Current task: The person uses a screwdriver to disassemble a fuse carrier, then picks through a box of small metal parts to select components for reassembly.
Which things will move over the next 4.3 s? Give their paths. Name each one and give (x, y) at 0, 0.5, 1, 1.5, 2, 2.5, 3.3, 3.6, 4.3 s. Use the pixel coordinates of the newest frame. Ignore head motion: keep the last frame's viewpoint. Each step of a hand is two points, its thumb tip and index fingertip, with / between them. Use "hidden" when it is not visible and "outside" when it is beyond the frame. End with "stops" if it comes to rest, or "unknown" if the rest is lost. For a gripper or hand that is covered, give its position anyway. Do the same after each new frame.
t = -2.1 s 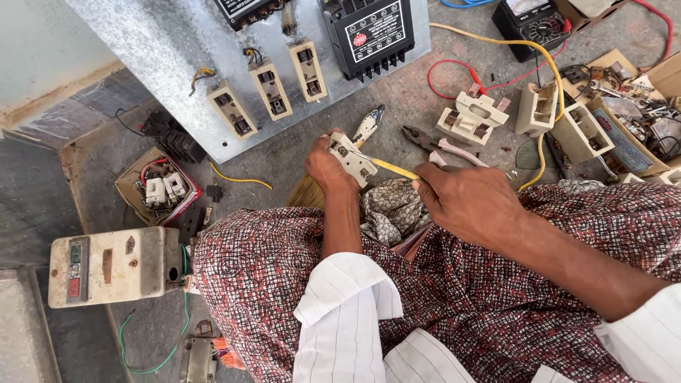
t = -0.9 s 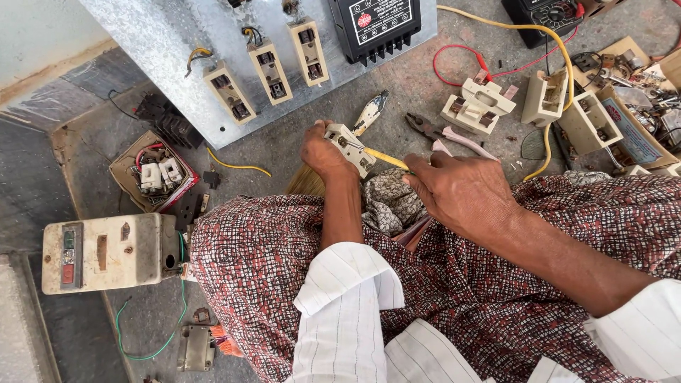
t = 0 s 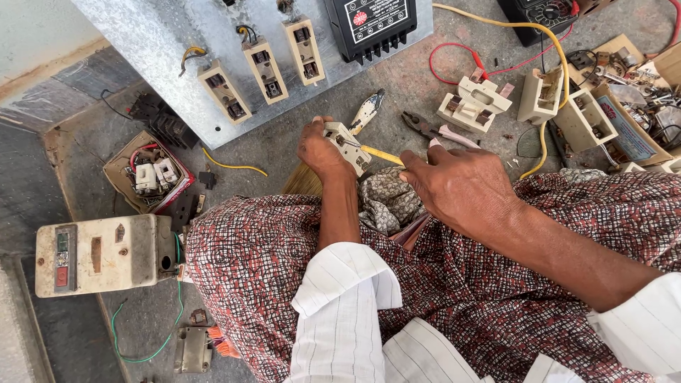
green and yellow screwdriver: (400, 161) (412, 164) (405, 167) (405, 167) (410, 166) (406, 167) (402, 163) (407, 166) (426, 178)
left hand: (316, 120)/(327, 120) (314, 118)/(327, 122) (321, 120)/(335, 121) (321, 119)/(334, 121) (314, 124)/(329, 123) (314, 124)/(327, 121) (322, 116)/(337, 121) (321, 120)/(337, 123) (319, 103)/(332, 94)
right hand: (405, 179)/(409, 156) (427, 180)/(409, 150) (409, 171)/(413, 172) (411, 177)/(427, 172) (417, 176)/(426, 169) (412, 180)/(421, 169) (417, 179)/(427, 167) (411, 170)/(420, 173) (433, 185)/(432, 176)

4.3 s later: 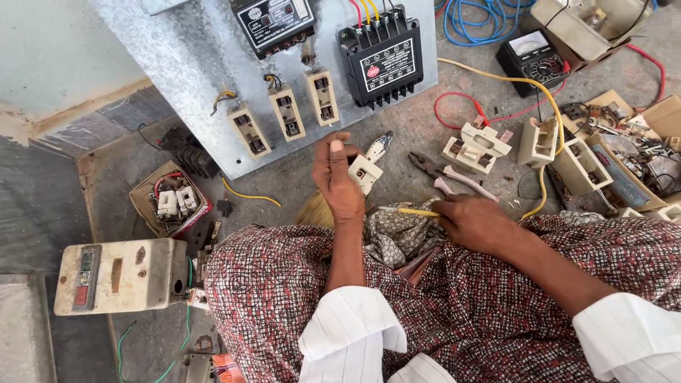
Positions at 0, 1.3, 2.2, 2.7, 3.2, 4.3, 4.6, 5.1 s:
white ceramic fuse holder: (364, 173) (409, 200) (416, 170) (379, 164) (375, 173) (398, 173) stops
green and yellow screwdriver: (431, 214) (456, 208) (442, 216) (442, 216) (451, 165) (436, 157) (426, 158) (423, 159)
left hand: (335, 143)/(346, 135) (392, 156)/(411, 156) (431, 179)/(416, 155) (376, 160)/(384, 155) (371, 167)/(377, 165) (384, 194)/(396, 168) (386, 194)/(397, 176) (385, 197)/(397, 179)
right hand: (438, 221)/(437, 212) (392, 234)/(405, 164) (429, 160)/(426, 163) (464, 208)/(444, 195) (462, 159)/(467, 153) (473, 119)/(447, 139) (463, 122)/(438, 136) (456, 124)/(436, 134)

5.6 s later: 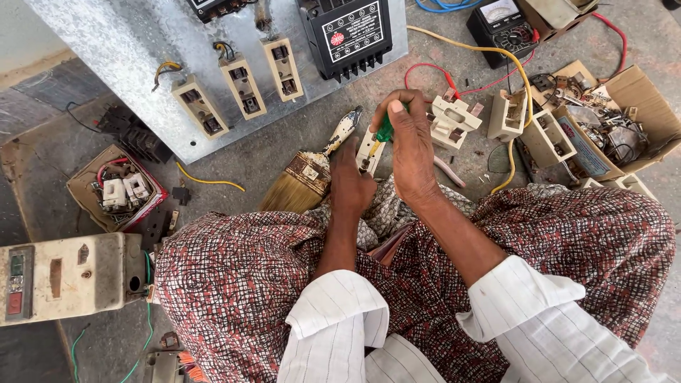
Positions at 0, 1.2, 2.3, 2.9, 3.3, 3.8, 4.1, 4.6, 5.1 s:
white ceramic fuse holder: (370, 150) (373, 158) (369, 165) (369, 158) (369, 153) (367, 167) (372, 160) stops
green and yellow screwdriver: (383, 135) (374, 145) (369, 150) (370, 158) (373, 163) (371, 158) (369, 155) (370, 153) (371, 145)
left hand: (364, 172)/(353, 136) (364, 177)/(361, 145) (367, 178)/(361, 154) (370, 178)/(356, 149) (367, 177)/(368, 155) stops
right hand: (398, 106)/(386, 112) (378, 139)/(369, 120) (371, 152)/(383, 132) (379, 150)/(366, 124) (372, 151)/(381, 124) (367, 149)/(361, 128) (377, 147)/(366, 124) (376, 156)/(363, 126) (377, 156)/(367, 129)

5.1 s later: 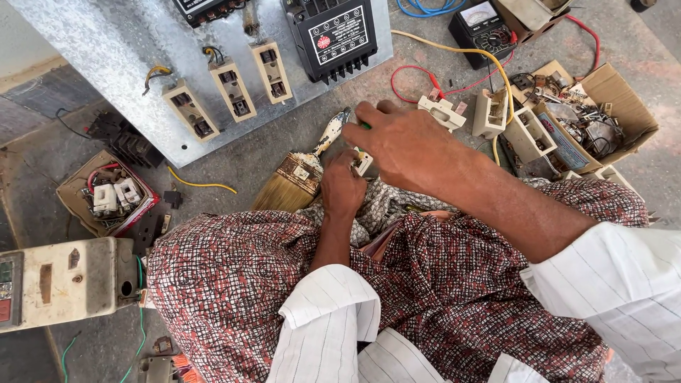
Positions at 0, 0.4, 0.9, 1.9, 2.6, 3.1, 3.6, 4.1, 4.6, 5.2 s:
white ceramic fuse holder: (363, 161) (363, 156) (368, 150) (369, 147) (371, 147) (368, 149) (369, 147) (367, 151) (363, 159) (363, 157)
green and yellow screwdriver: (362, 140) (391, 134) (425, 127) (419, 138) (422, 143) (421, 150) (400, 132) (378, 128) (372, 139) (370, 142)
left hand: (354, 173)/(355, 154) (353, 171)/(355, 156) (357, 180)/(359, 157) (354, 171)/(360, 158) (353, 171)/(359, 155) (351, 169)/(358, 155) (354, 162)/(362, 152) (354, 160)/(359, 153) (348, 169)/(357, 147) (371, 174)/(346, 146)
right hand: (368, 151)/(357, 127) (372, 157)/(370, 129) (442, 121)/(444, 112) (442, 134)/(443, 123) (443, 137)/(445, 136) (441, 147)/(444, 146) (417, 130)/(420, 112) (385, 124)/(385, 104) (378, 132)/(373, 109) (378, 141)/(387, 116)

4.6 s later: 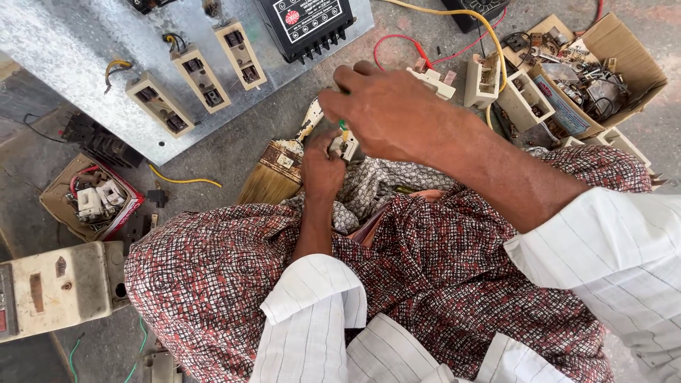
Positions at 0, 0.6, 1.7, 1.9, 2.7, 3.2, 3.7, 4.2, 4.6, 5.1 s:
white ceramic fuse holder: (346, 145) (345, 144) (344, 132) (345, 136) (355, 112) stops
green and yellow screwdriver: (343, 126) (341, 129) (409, 109) (417, 108) (409, 126) stops
small metal terminal with screw: hidden hidden hidden hidden hidden hidden hidden hidden (451, 85) (472, 77)
left hand: (331, 157)/(339, 133) (355, 161)/(327, 133) (344, 155)/(331, 133) (339, 163)/(328, 140) (366, 142)/(343, 109) (367, 139)/(345, 105) (364, 108)/(361, 89) (360, 78)/(357, 67) (448, 84)/(449, 82) (470, 83)/(473, 80)
right hand: (343, 119)/(335, 94) (346, 128)/(354, 99) (434, 104)/(436, 104) (441, 105)/(443, 105) (401, 53)/(398, 47) (375, 24)/(374, 19) (409, 35)/(411, 31) (441, 114)/(440, 112) (458, 83)/(452, 81) (479, 77)/(469, 76)

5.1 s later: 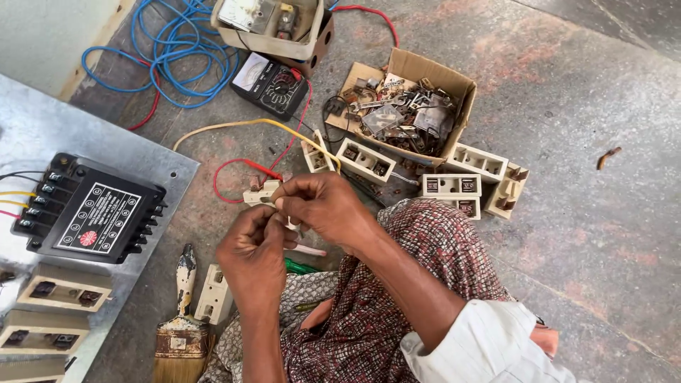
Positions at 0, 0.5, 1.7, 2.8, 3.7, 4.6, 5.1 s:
cardboard box of metal parts: (406, 109) (406, 109) (406, 109) (406, 109) (392, 117) stops
small metal terminal with screw: (277, 207) (277, 199) (358, 107) hidden hidden hidden hidden
left hand: (277, 216)/(280, 209) (275, 209)/(278, 200) (342, 104)/(349, 105) (392, 130)/(379, 99) (358, 133)/(376, 107) (338, 163)/(359, 137) (357, 144)/(362, 125)
right hand: (282, 205)/(276, 204) (287, 200)/(283, 192) (369, 114)/(361, 120) (422, 120)/(411, 130) (442, 111)/(433, 110) (421, 123)/(411, 129) (418, 120)/(410, 127)

